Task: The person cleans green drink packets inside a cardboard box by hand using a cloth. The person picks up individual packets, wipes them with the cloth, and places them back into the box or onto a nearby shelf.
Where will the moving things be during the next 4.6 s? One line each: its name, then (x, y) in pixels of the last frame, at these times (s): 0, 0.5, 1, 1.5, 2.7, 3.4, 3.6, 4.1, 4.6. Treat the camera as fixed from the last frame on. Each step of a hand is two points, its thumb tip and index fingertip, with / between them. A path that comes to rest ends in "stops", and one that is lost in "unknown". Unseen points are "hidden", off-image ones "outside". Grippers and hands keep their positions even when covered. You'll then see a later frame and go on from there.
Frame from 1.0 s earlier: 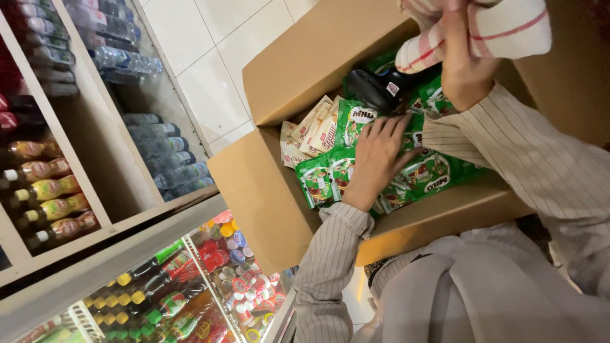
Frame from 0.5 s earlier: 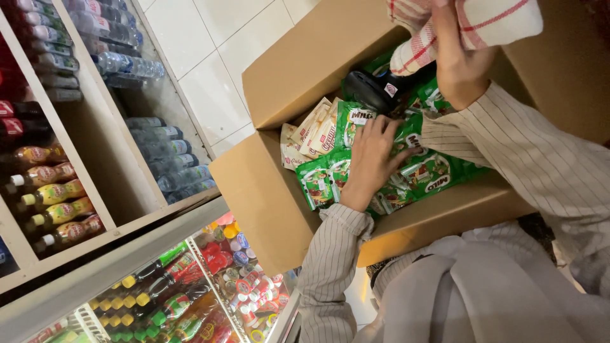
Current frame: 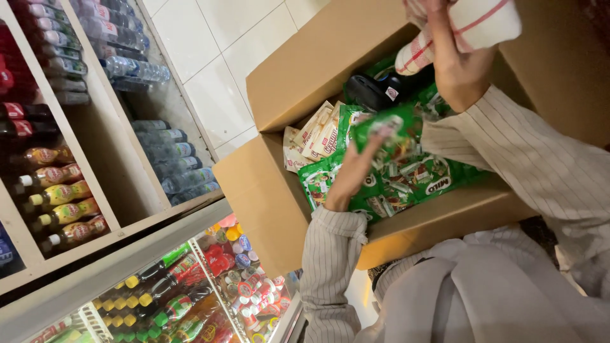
white cloth with red stripes: (462, 29) (326, 154) (345, 114) (371, 58) (343, 105) (367, 111) (335, 147) (353, 110) (382, 71)
green Milo drink packet: (383, 131) (317, 110) (325, 117) (334, 125) (348, 135) (334, 130) (342, 104) (347, 131) (351, 124)
left hand: (391, 141)/(384, 133) (295, 125)/(303, 91) (321, 135)/(346, 106) (293, 128)/(315, 84) (323, 121)/(352, 96) (294, 134)/(330, 96) (296, 138)/(339, 98) (348, 125)/(373, 101) (338, 125)/(360, 105)
right hand: (437, 14)/(436, 15) (329, 168)/(313, 131) (338, 136)/(325, 103) (356, 88)/(356, 39) (339, 132)/(319, 96) (361, 122)/(358, 87) (337, 163)/(317, 139) (349, 128)/(334, 97) (376, 88)/(371, 49)

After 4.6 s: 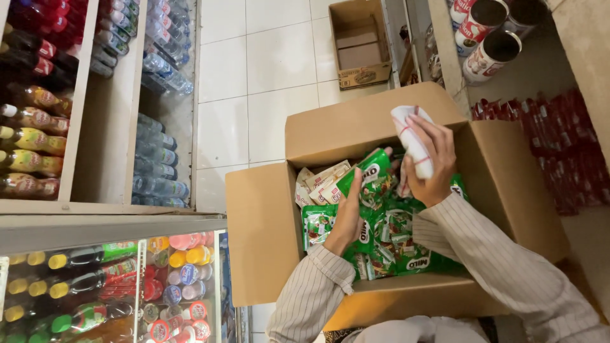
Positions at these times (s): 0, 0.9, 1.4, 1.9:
white cloth with red stripes: (413, 141) (399, 149) (395, 173) (397, 161)
green Milo drink packet: (368, 177) (369, 185) (352, 179) (362, 159)
left hand: (359, 173)/(378, 166) (359, 176)/(377, 173) (327, 165)/(343, 142) (364, 180)/(330, 152)
right hand: (405, 152)/(410, 124) (390, 152)/(394, 127) (378, 171)/(368, 157) (384, 163)/(395, 152)

